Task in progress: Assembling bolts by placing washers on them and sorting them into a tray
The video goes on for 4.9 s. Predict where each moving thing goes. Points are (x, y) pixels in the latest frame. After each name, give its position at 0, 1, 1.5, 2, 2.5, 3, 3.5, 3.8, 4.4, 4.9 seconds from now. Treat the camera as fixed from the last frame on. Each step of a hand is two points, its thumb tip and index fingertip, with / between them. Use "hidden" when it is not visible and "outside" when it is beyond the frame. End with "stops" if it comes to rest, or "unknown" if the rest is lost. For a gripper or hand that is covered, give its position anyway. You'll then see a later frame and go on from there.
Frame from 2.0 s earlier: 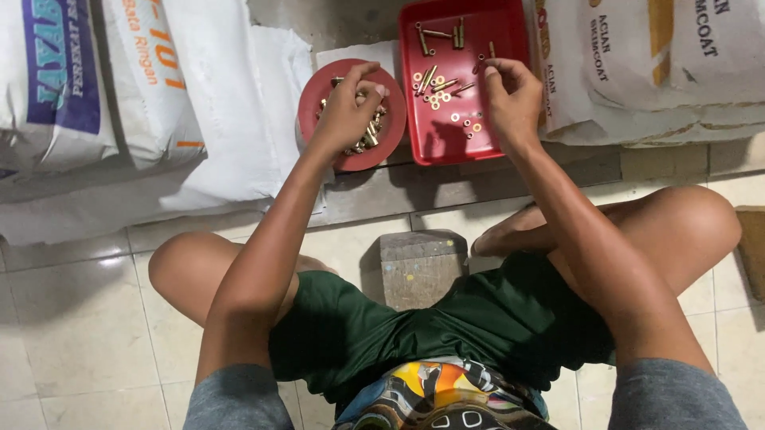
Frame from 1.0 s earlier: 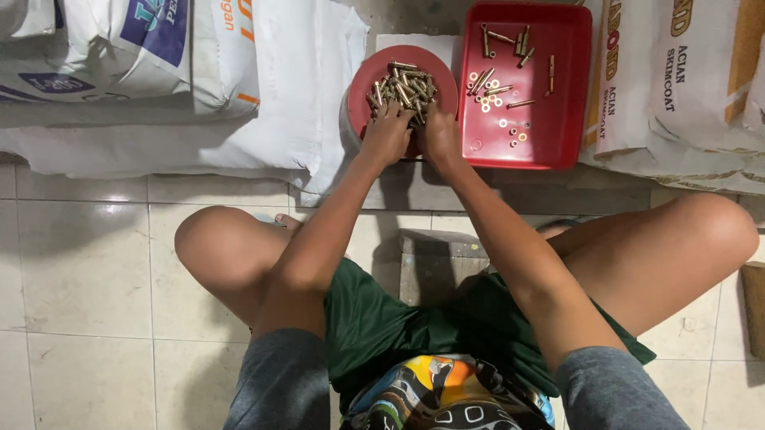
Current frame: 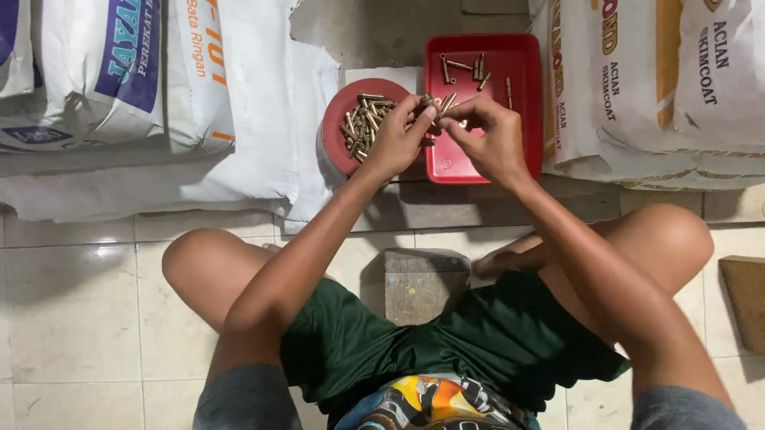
brass anchor bolt: (427, 112) (450, 122) (450, 122) (451, 123) (451, 123) (451, 121) (451, 124) (445, 122) (450, 122) (442, 126)
left hand: (434, 108)/(440, 105) (456, 123)/(459, 132) (455, 120)/(460, 128) (455, 122)/(461, 129) (458, 124)/(465, 130) (459, 121)/(464, 128) (459, 125)/(461, 133) (460, 130)/(460, 116) stops
right hand: (442, 123)/(447, 111) (469, 117)/(466, 120) (469, 118)/(468, 105) (462, 127)/(462, 109) (463, 122)/(462, 115) (467, 121)/(461, 117) (462, 131)/(464, 115) (467, 116)/(463, 126) (467, 120)/(461, 126) (466, 124)/(471, 117)

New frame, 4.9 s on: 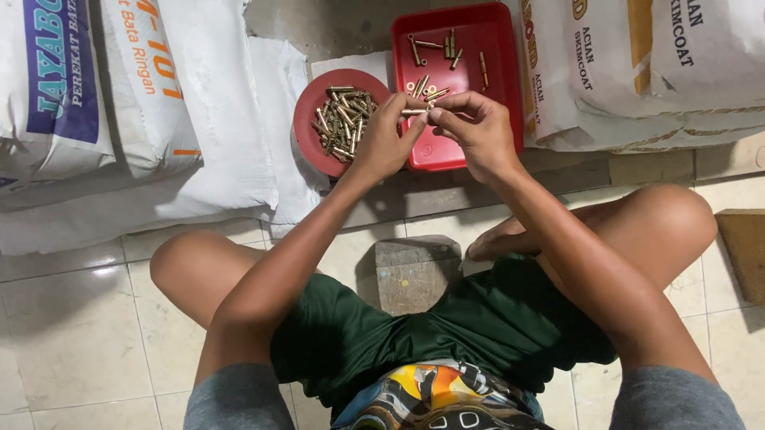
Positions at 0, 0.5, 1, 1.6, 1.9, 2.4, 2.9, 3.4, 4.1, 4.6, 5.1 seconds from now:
brass anchor bolt: (416, 112) (414, 115) (408, 116) (427, 112) (434, 108) (444, 105) (444, 105) (444, 105) (444, 105) hidden hidden
brass anchor bolt: hidden hidden hidden hidden hidden hidden hidden hidden hidden (423, 80) (429, 100)
left hand: (430, 118)/(428, 108) (438, 112)/(437, 113) (426, 110)/(425, 112) (419, 109)/(432, 108) (422, 109)/(430, 103) (416, 113)/(410, 90) (351, 107)/(361, 96) (355, 152)/(352, 130) (359, 129)/(356, 125) (413, 87)/(419, 79) (433, 102)/(433, 109)
right hand: (433, 113)/(438, 104) (433, 125)/(427, 101) (436, 125)/(435, 111) (442, 113)/(438, 95) (447, 107)/(445, 101) (485, 88)/(488, 81) (418, 124)/(418, 111) (364, 132)/(353, 124) (375, 118)/(372, 111) (444, 77)/(437, 80) (445, 101)/(443, 93)

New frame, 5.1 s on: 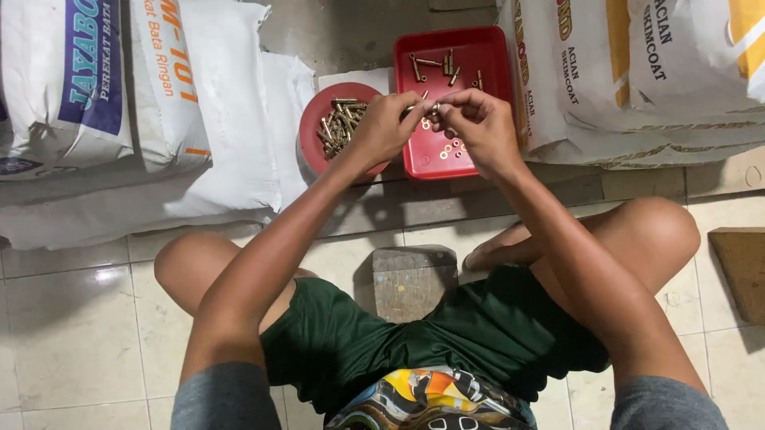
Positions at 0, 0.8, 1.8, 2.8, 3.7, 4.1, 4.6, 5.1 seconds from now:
left hand: (429, 109)/(429, 117) (429, 119)/(431, 110) (428, 117)/(430, 109) (433, 112)/(436, 109) (436, 119)/(435, 103) (433, 119)/(432, 102) (433, 111)/(437, 121) (437, 125)/(433, 108)
right hand: (441, 109)/(438, 102) (437, 117)/(436, 106) (437, 107)/(437, 116) (439, 114)/(435, 106) (443, 104)/(438, 122) (439, 111)/(435, 117) (436, 117)/(434, 106) (441, 120)/(437, 109)

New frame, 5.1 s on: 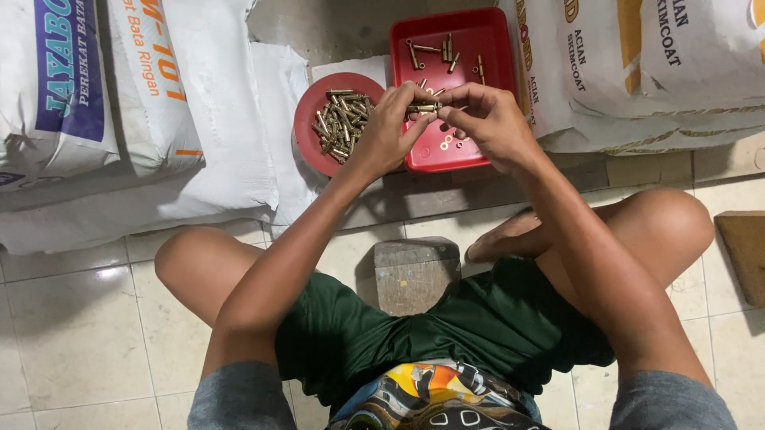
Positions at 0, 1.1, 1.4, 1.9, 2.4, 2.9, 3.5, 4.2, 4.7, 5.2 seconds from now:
brass anchor bolt: (424, 109) (421, 114) (421, 116) (421, 116) (427, 117) (435, 105) (436, 113) (445, 104) stops
left hand: (437, 118)/(432, 100) (439, 123)/(434, 102) (437, 115)/(431, 107) (437, 123)/(436, 106) (429, 118)/(433, 121) (431, 112)/(433, 109) (441, 110)/(430, 131) (441, 109)/(442, 109) (437, 102)/(442, 123) (426, 113)/(435, 103)
right hand: (442, 113)/(437, 101) (438, 114)/(436, 100) (440, 114)/(437, 104) (444, 113)/(437, 119) (439, 127)/(438, 109) (454, 101)/(447, 92) (438, 121)/(433, 106) (450, 110)/(451, 110) (446, 117)/(440, 102) (465, 105)/(460, 109)

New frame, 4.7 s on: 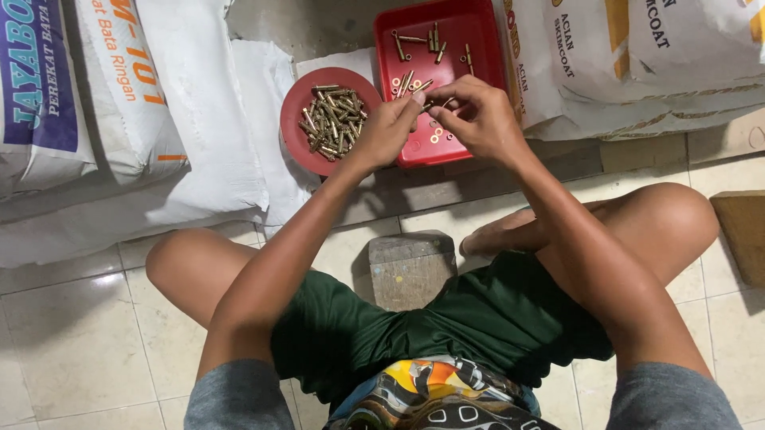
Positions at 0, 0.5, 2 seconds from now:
left hand: (422, 96)/(429, 117) (413, 107)/(422, 97) (341, 142)/(344, 128)
right hand: (432, 111)/(425, 95) (451, 97)/(447, 102) (356, 123)/(348, 102)

